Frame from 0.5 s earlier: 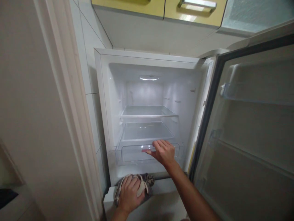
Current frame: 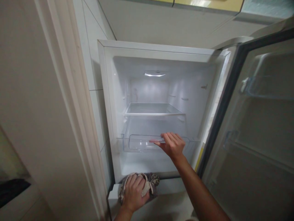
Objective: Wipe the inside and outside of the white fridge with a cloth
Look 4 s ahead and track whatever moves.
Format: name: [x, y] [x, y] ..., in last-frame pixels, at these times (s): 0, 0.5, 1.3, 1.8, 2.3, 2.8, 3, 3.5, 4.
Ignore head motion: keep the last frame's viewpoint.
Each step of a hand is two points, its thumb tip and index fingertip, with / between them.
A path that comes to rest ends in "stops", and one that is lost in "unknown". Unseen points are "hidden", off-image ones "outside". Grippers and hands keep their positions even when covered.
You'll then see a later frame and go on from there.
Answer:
clear plastic fridge drawer: [154, 135] [153, 126] [153, 125] [154, 127] [153, 132] stops
brown and cream patterned cloth: [139, 187] [138, 186] [140, 185] [140, 186] [140, 186] [139, 186] [140, 190] [148, 155] [168, 154]
left hand: [146, 188]/[146, 182] [147, 187]/[146, 182] [147, 188]/[146, 182] [147, 187]/[146, 182] [147, 187]/[146, 183] [147, 189]/[148, 182] [144, 196]/[148, 185] [157, 154]/[154, 150] [177, 156]/[176, 153]
right hand: [153, 139]/[163, 139] [150, 127]/[160, 127] [149, 125]/[158, 125] [149, 128]/[158, 129] [148, 134]/[157, 134] [163, 173]/[162, 165] [165, 175]/[162, 166] [164, 179]/[162, 168] [163, 183]/[162, 171]

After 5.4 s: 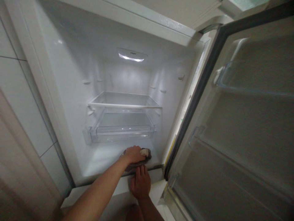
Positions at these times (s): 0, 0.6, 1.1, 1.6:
brown and cream patterned cloth: [138, 157] [102, 162] [103, 149] [107, 147]
left hand: [145, 157]/[141, 155] [114, 156]/[108, 155] [120, 140]/[117, 141] [127, 141]/[125, 138]

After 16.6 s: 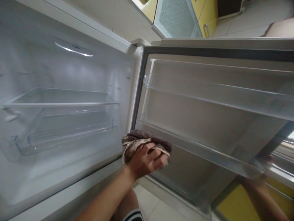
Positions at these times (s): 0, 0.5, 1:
brown and cream patterned cloth: [146, 147] [157, 167] [152, 150]
left hand: [159, 155]/[168, 153] [166, 166]/[174, 169] [160, 143]/[163, 133]

